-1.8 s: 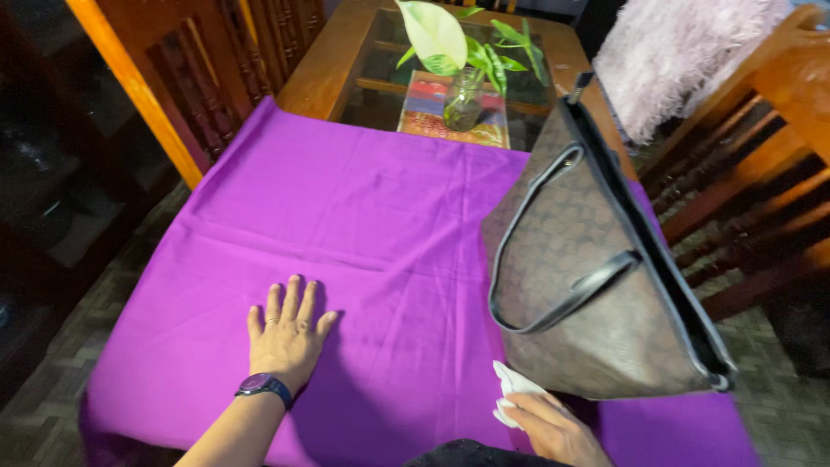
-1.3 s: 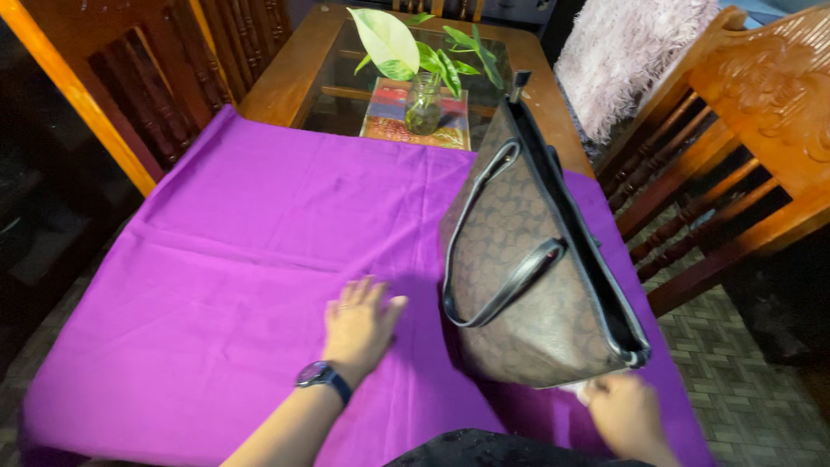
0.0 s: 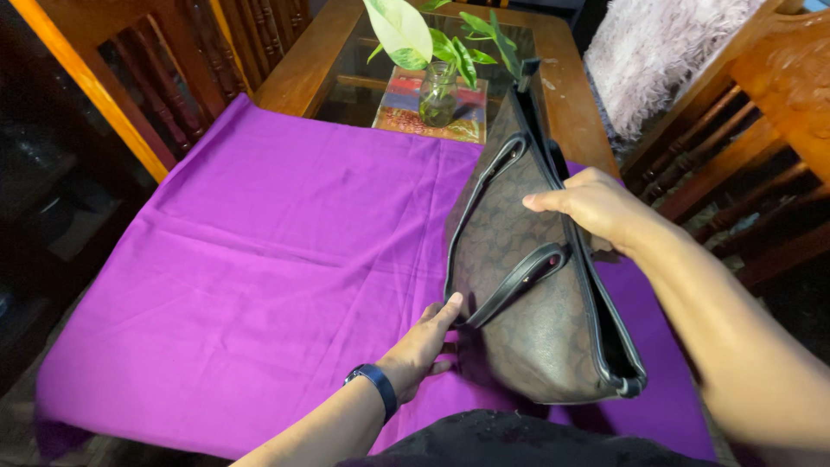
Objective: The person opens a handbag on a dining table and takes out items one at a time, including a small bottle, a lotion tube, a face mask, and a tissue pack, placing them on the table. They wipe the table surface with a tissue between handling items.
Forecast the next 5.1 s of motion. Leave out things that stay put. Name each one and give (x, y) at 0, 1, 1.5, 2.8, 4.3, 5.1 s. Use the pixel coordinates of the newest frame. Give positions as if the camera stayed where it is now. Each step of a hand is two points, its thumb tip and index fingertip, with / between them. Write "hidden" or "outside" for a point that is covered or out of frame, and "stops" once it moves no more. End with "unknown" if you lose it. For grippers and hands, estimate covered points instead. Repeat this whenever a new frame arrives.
brown patterned handbag: (538, 266) (266, 276) (191, 283) (150, 304) (131, 289) (125, 286)
crumpled white tissue: (600, 243) hidden hidden (165, 259) (239, 173) (217, 166)
left hand: (454, 300)/(453, 307) (189, 346)/(253, 340) (143, 358)/(195, 364) (39, 285)/(122, 299) outside outside
right hand: (529, 202)/(547, 220) (171, 242)/(233, 210) (102, 267)/(175, 230) (83, 218)/(101, 232) (178, 123)/(200, 136) (154, 136)/(181, 125)

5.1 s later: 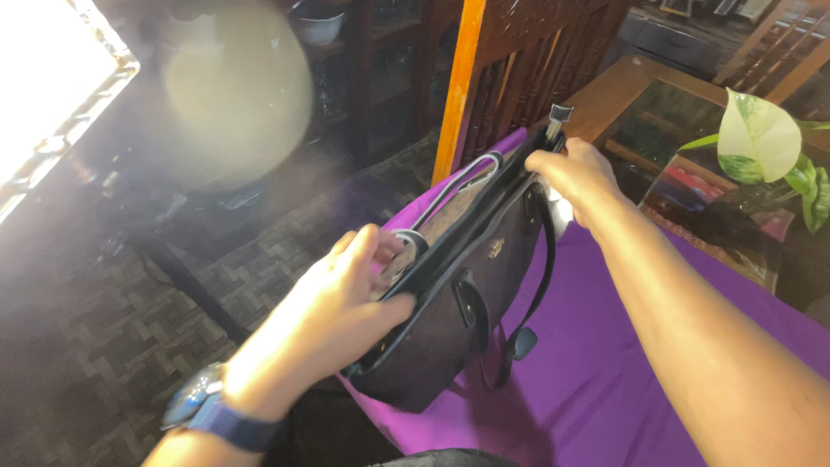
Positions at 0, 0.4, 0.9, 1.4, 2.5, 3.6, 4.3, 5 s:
brown patterned handbag: (447, 272) (456, 272) (453, 270) (459, 291) (573, 347) outside outside outside
crumpled white tissue: (559, 208) (542, 247) (528, 248) (541, 253) (687, 401) outside outside outside
left hand: (400, 308)/(393, 253) (465, 229)/(444, 216) (469, 192)/(469, 216) (459, 200)/(476, 226) (609, 251)/(606, 279) outside outside/(779, 460) outside/(749, 435)
right hand: (534, 163)/(547, 159) (514, 202)/(550, 208) (518, 194)/(518, 218) (505, 189)/(504, 213) (625, 290)/(628, 283) outside outside outside

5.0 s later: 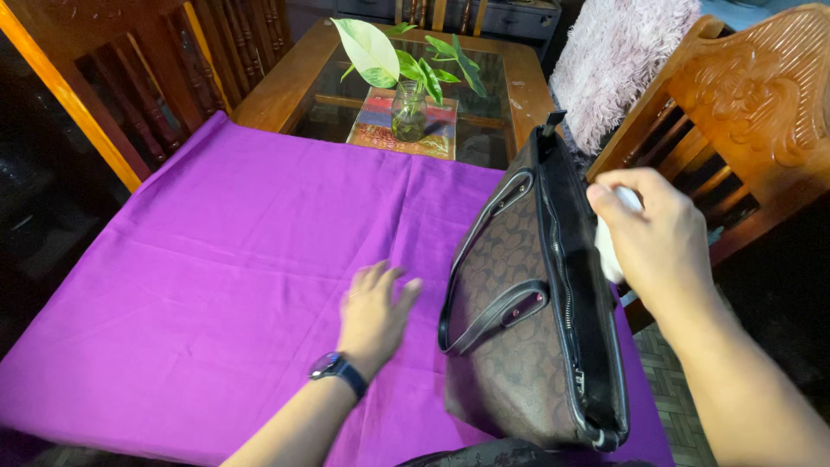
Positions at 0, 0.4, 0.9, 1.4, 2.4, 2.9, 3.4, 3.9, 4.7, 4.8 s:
brown patterned handbag: (532, 305) (543, 298) (532, 293) (541, 294) (526, 284) (544, 282) (544, 297) (537, 301) (543, 302) (543, 305)
crumpled white tissue: (612, 240) hidden hidden hidden (666, 386) stops
left hand: (419, 283)/(399, 268) (579, 298)/(525, 258) (543, 310)/(521, 288) (541, 313)/(527, 288) (535, 317)/(523, 295) (541, 314)/(534, 299) (546, 314)/(530, 296) (545, 313)/(526, 286) (556, 251)/(534, 220) (551, 251)/(533, 221)
right hand: (597, 200)/(600, 190) (618, 272)/(605, 259) (580, 333)/(566, 338) (595, 320)/(586, 316) (562, 379)/(564, 335) (581, 382)/(586, 360) (574, 327)/(578, 305) (563, 236)/(573, 225) (566, 248)/(562, 234) (571, 232)/(564, 214)

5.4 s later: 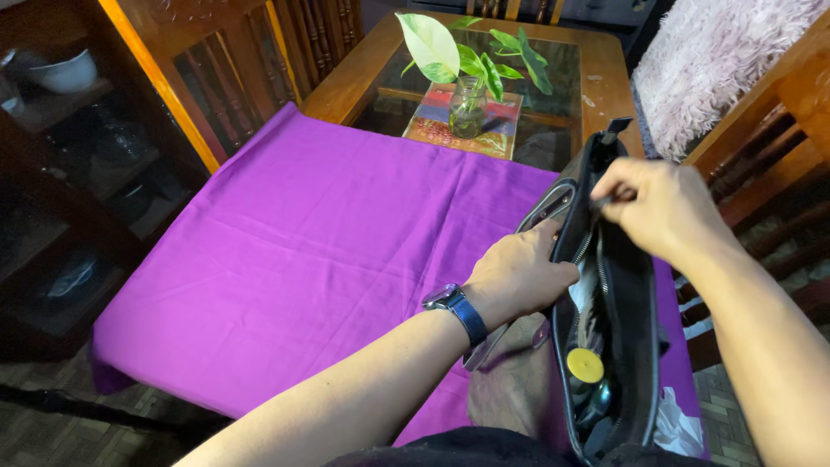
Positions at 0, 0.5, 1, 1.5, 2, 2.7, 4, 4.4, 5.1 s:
brown patterned handbag: (571, 324) (577, 322) (587, 319) (588, 319) (587, 314) (578, 314) (585, 316) stops
left hand: (568, 270)/(558, 238) (544, 265)/(541, 235) (502, 249)/(495, 219) (523, 234)/(562, 212) (491, 231)/(522, 202) (497, 230)/(523, 195) (372, 322)/(358, 279) (350, 314)/(338, 275) (499, 245)/(484, 199)
right hand: (604, 209)/(603, 195) (616, 153)/(605, 145) (637, 227)/(662, 155) (667, 240)/(642, 172) (606, 213)/(587, 196) (568, 287)/(546, 264) (579, 230)/(568, 214) (578, 229)/(563, 218) (651, 122)/(684, 119)

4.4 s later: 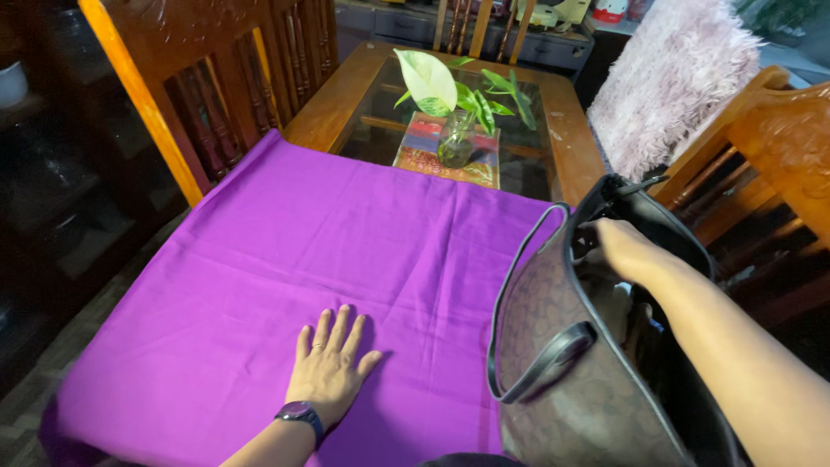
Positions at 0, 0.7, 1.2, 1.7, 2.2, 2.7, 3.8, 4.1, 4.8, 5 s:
small bottle with red sleeve: hidden (669, 206) (637, 192) (461, 234) (348, 202) (339, 186) (336, 197) stops
left hand: (379, 352)/(358, 312) (566, 275)/(540, 230) (679, 254)/(611, 172) (476, 273)/(452, 215) (365, 207)/(345, 173) (349, 190)/(336, 159) (349, 199)/(326, 176) (349, 201)/(326, 176) (380, 291)/(345, 244) (435, 325)/(423, 280)
right hand: (591, 251)/(574, 240) (701, 158)/(721, 155) (639, 128)/(663, 131) (436, 240)/(466, 213) (398, 270)/(413, 232) (381, 312)/(392, 278) (399, 332)/(407, 299) (398, 335)/(406, 302) (605, 258)/(606, 249) (621, 300)/(610, 298)

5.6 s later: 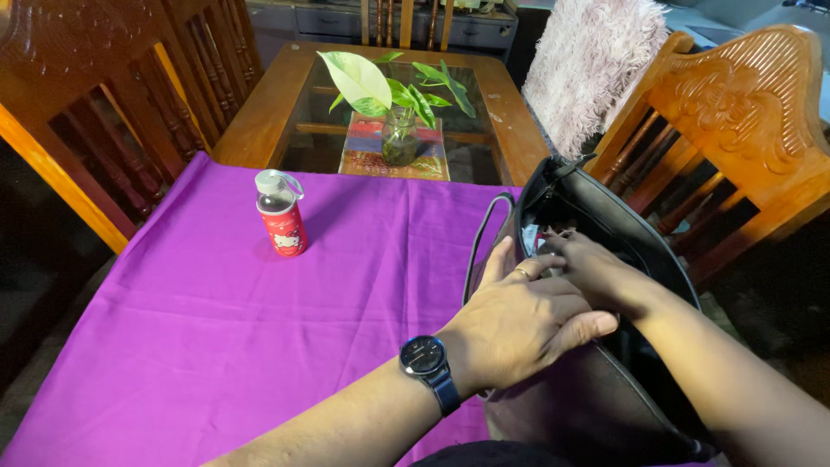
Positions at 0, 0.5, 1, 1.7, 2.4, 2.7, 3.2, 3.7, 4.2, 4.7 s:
brown patterned handbag: (590, 324) (605, 325) (605, 326) (572, 334) stops
white and pink lotion tube: hidden hidden (577, 295) (535, 235) (466, 314) (452, 321) (399, 349) (368, 363) (390, 285) (350, 281)
left hand: (600, 328)/(588, 317) (580, 334)/(562, 327) (576, 332)/(558, 323) (535, 277)/(520, 223) (508, 311)/(504, 280) (501, 324)/(486, 289) (450, 312)/(450, 261) (427, 319)/(421, 280) (336, 339)/(348, 327) (318, 261)/(325, 253)
right hand: (551, 282)/(543, 238) (542, 301)/(544, 299) (560, 266)/(559, 231) (563, 208)/(587, 145) (486, 246)/(492, 195) (471, 255)/(477, 196) (412, 284)/(414, 233) (377, 295)/(377, 240) (437, 226)/(437, 197) (364, 341)/(378, 317)

